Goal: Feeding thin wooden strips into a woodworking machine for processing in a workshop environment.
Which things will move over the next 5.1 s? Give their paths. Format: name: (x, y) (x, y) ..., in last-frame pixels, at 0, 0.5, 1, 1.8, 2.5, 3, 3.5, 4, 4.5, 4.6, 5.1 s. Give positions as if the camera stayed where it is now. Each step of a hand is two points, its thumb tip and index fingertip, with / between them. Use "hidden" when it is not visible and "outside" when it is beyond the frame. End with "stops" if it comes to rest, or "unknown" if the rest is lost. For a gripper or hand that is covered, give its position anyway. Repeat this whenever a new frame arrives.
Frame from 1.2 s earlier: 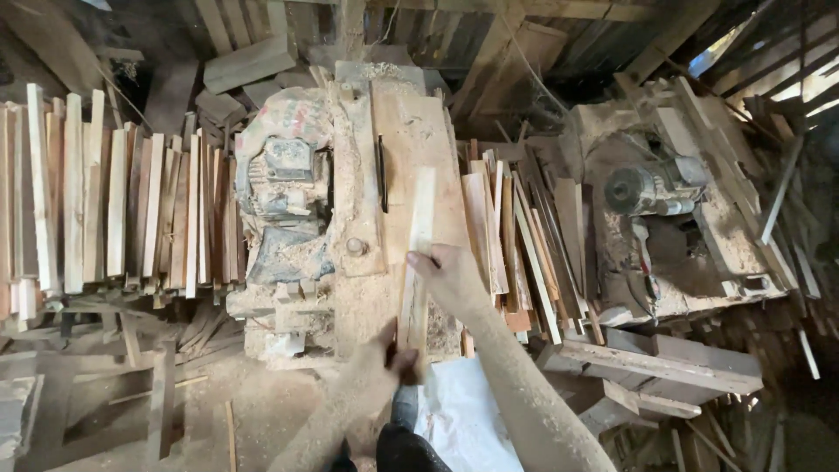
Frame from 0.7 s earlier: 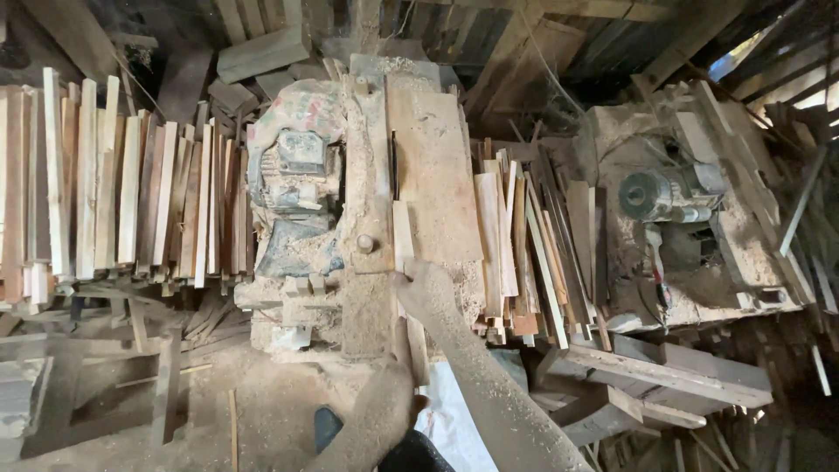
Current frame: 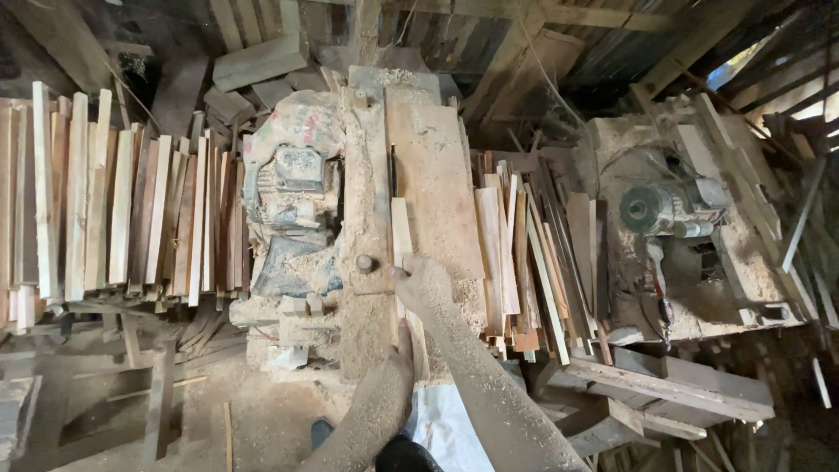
pale wooden strip: (408, 286) (407, 269) (404, 245) (401, 215) (418, 313) (477, 293) (473, 277) (483, 264) (492, 262) (484, 268) (420, 310)
light wooden slat: hidden hidden hidden hidden hidden (523, 261) (499, 249) stops
left hand: (390, 357)/(411, 333) (397, 368)/(404, 307) (396, 337)/(402, 281) (402, 302)/(406, 273) (427, 379)/(414, 376) (467, 342)/(474, 332) (467, 328)/(460, 316) (480, 315)/(476, 308) (495, 297)/(485, 289) (484, 308)/(481, 305) (429, 370)/(426, 366)
right hand: (394, 264)/(398, 274) (394, 251)/(396, 268) (407, 259)/(414, 279) (397, 240)/(405, 236) (427, 335)/(446, 353) (525, 274)/(528, 271) (493, 315)/(503, 312) (524, 299)/(518, 298) (504, 316)/(503, 303) (500, 303)/(492, 297) (425, 293)/(440, 315)

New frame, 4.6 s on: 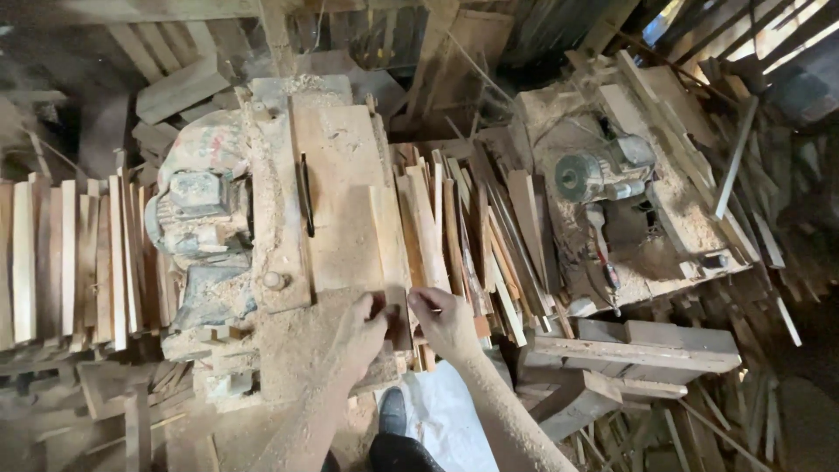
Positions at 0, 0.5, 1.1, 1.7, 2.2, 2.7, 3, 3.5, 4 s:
pale wooden strip: (392, 266) (335, 319) (323, 305) (320, 262) (316, 225) (316, 340) (322, 286) (329, 328) (328, 306)
left hand: (394, 308)/(395, 305) (348, 380)/(348, 375) (328, 409)/(328, 358) (334, 365)/(321, 313) (320, 301)/(318, 272) (317, 406)/(315, 410) (286, 351)/(289, 351) (353, 429)/(322, 371) (326, 417)/(326, 357)
right hand: (410, 300)/(405, 295) (340, 300)/(354, 322) (322, 287)/(331, 309) (328, 279)/(330, 290) (324, 249)/(329, 243) (345, 351)/(347, 357) (323, 296)/(327, 299) (326, 303)/(330, 324) (326, 281)/(329, 296)

